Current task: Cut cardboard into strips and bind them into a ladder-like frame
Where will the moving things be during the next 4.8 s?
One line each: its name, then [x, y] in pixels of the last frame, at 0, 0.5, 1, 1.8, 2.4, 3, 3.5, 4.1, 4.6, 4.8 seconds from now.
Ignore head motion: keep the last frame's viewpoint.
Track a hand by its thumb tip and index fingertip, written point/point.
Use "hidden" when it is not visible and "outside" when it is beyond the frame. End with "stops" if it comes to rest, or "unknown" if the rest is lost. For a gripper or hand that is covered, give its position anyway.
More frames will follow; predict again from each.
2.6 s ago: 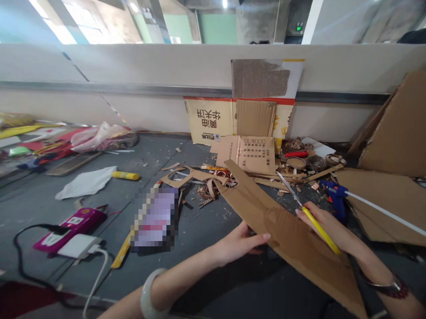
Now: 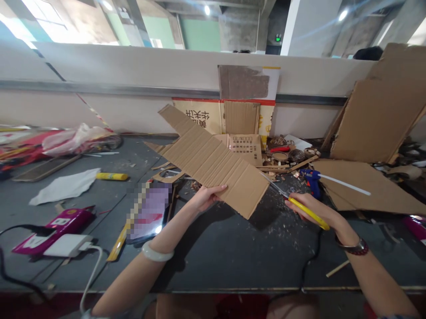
notched brown cardboard sheet: [213, 164] [210, 161] [208, 159] [207, 159] stops

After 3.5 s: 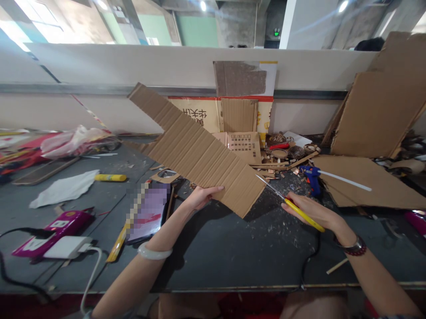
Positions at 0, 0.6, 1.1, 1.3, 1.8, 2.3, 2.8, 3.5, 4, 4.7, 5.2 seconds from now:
notched brown cardboard sheet: [200, 155] [200, 157] [200, 156] [201, 157] [201, 157] [200, 158] [199, 157] [200, 157] [203, 159] [210, 163] [212, 164]
left hand: [222, 188]/[220, 175] [222, 189]/[221, 176] [222, 189]/[221, 176] [223, 189]/[221, 176] [223, 189]/[221, 176] [223, 189]/[221, 176] [222, 189]/[221, 176] [221, 188]/[220, 175] [227, 192]/[226, 180] [229, 193]/[229, 185] [229, 191]/[229, 185]

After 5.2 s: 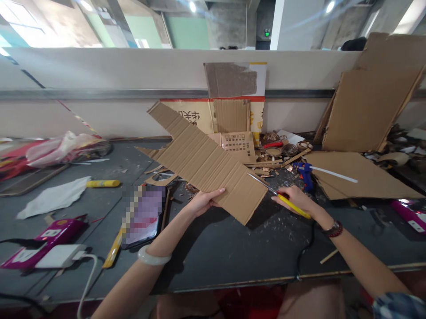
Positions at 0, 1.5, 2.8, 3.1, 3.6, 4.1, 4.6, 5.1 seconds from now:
notched brown cardboard sheet: [206, 165] [201, 161] [191, 159] [191, 158] [206, 165] [204, 163] [204, 164] [206, 167]
left hand: [224, 191]/[224, 185] [226, 192]/[227, 187] [225, 191]/[225, 184] [225, 191]/[225, 184] [223, 189]/[224, 185] [225, 193]/[225, 187] [225, 194]/[225, 186] [228, 199]/[230, 191]

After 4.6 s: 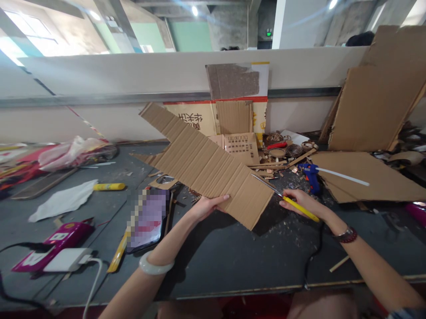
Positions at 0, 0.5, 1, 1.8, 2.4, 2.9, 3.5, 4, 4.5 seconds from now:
notched brown cardboard sheet: [206, 167] [209, 169] [204, 169] [198, 168] [206, 169] [211, 169] [211, 170] [222, 179] [219, 177]
left hand: [228, 197]/[228, 189] [231, 202]/[233, 194] [238, 206]/[239, 199] [238, 204]/[239, 197] [236, 204]/[237, 197] [235, 203]/[237, 198] [233, 205]/[236, 198] [237, 211]/[241, 204] [238, 213]/[242, 205]
right hand: [280, 205]/[289, 205] [281, 205]/[288, 206] [280, 206]/[288, 207] [281, 207]/[282, 207] [282, 205]/[282, 208] [281, 204]/[283, 208] [279, 206]/[285, 207] [282, 206]/[281, 205] [279, 208]/[280, 205]

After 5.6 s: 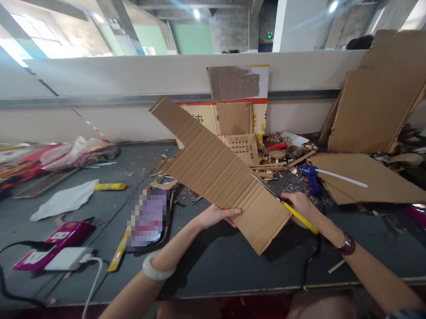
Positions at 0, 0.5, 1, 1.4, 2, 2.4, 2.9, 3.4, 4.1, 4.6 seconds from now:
left hand: [239, 213]/[244, 205] [240, 213]/[244, 207] [230, 196]/[233, 192] [236, 202]/[238, 200] [235, 200]/[236, 199] [234, 200]/[236, 199] [235, 199]/[235, 199] [235, 199]/[235, 200] [234, 200]/[235, 200] [239, 206]/[241, 203]

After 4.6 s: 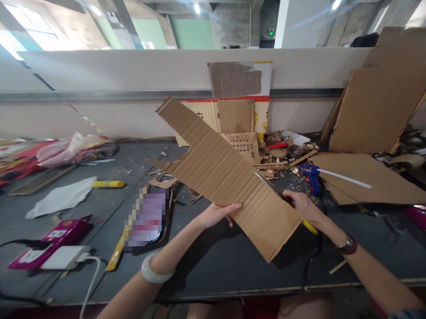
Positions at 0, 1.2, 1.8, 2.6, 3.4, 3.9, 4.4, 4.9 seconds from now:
notched brown cardboard sheet: [225, 175] [229, 177] [229, 178] [232, 182] [235, 184] [235, 184] [235, 185] [238, 186]
left hand: [240, 206]/[242, 203] [232, 194]/[232, 188] [232, 195]/[232, 187] [235, 201]/[237, 197] [239, 206]/[242, 203] [239, 205]/[241, 201] [238, 206]/[242, 201] [230, 192]/[229, 185]
right hand: [281, 208]/[287, 207] [279, 204]/[284, 205] [281, 203]/[286, 202] [279, 206]/[285, 207] [278, 207]/[279, 209] [278, 204]/[278, 207] [276, 204]/[284, 209] [280, 205]/[284, 208]

